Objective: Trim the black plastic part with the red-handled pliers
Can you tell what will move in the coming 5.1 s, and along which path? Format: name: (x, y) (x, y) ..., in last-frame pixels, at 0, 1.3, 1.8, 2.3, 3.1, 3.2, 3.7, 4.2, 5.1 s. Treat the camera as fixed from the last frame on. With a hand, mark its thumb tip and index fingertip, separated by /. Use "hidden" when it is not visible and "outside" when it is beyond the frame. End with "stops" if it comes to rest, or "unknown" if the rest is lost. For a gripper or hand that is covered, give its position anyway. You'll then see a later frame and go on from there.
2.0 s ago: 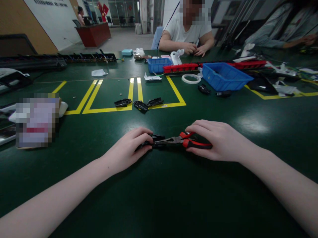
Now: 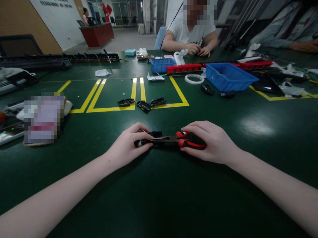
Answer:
red-handled needle-nose pliers: (179, 139) (182, 138) (182, 138) (181, 139) (183, 137) (182, 137) (181, 138) (182, 137) (215, 111)
left hand: (151, 143)/(155, 141) (152, 144)/(155, 139) (152, 146)/(157, 130) (150, 144)/(156, 131) (151, 143)/(156, 130) (151, 144)/(156, 129) (150, 143)/(157, 130) (151, 143)/(157, 130) (153, 146)/(157, 133)
right hand: (182, 146)/(181, 132) (185, 145)/(183, 131) (185, 145)/(184, 131) (184, 146)/(184, 131) (187, 144)/(184, 131) (187, 144)/(183, 130) (185, 145)/(181, 131) (186, 145)/(182, 131) (200, 123)/(198, 114)

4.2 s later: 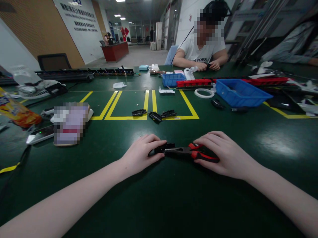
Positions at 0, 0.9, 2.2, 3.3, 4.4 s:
red-handled needle-nose pliers: (193, 151) (226, 129) (203, 133) (198, 139) (198, 140)
black plastic part: (162, 149) (164, 152) (179, 148) (176, 148) (175, 148)
left hand: (162, 154)/(168, 142) (164, 157)/(168, 145) (182, 154)/(182, 143) (182, 153)/(184, 139) (181, 154)/(184, 137)
right hand: (197, 159)/(193, 145) (212, 139)/(209, 130) (200, 132)/(195, 128) (196, 137)/(194, 135) (197, 144)/(194, 137)

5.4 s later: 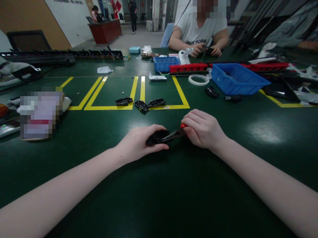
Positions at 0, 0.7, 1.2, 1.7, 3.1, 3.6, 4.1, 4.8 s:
left hand: (166, 146)/(166, 131) (164, 149)/(162, 137) (168, 149)/(153, 144) (165, 148)/(155, 139) stops

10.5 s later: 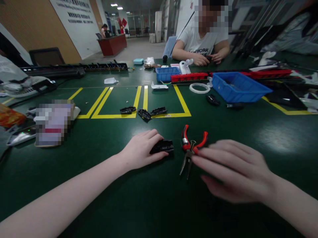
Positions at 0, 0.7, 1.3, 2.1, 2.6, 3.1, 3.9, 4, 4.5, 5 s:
red-handled needle-nose pliers: (191, 149) (196, 152) (188, 150) (193, 147) stops
left hand: (167, 152)/(163, 143) (167, 152)/(161, 144) (166, 156)/(162, 147) stops

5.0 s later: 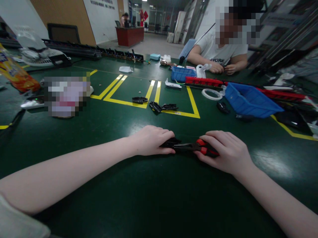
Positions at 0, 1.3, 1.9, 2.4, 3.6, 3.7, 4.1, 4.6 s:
red-handled needle-nose pliers: (200, 147) (201, 146) (206, 141) stops
black plastic part: (170, 143) (170, 144) (171, 146) (174, 154) (173, 162) (173, 161) (173, 161) (173, 158)
left hand: (174, 151)/(171, 140) (173, 151)/(172, 141) (175, 155)/(171, 143) (176, 170)/(173, 147) (177, 173)/(175, 157) (177, 172)/(175, 157) (177, 170)/(175, 156) (177, 168)/(175, 154)
right hand: (197, 149)/(199, 140) (196, 148)/(201, 139) (201, 145)/(204, 135) (196, 157)/(186, 151) (189, 165)/(182, 164) (188, 165)/(182, 165) (186, 164)/(180, 164) (183, 162)/(177, 160)

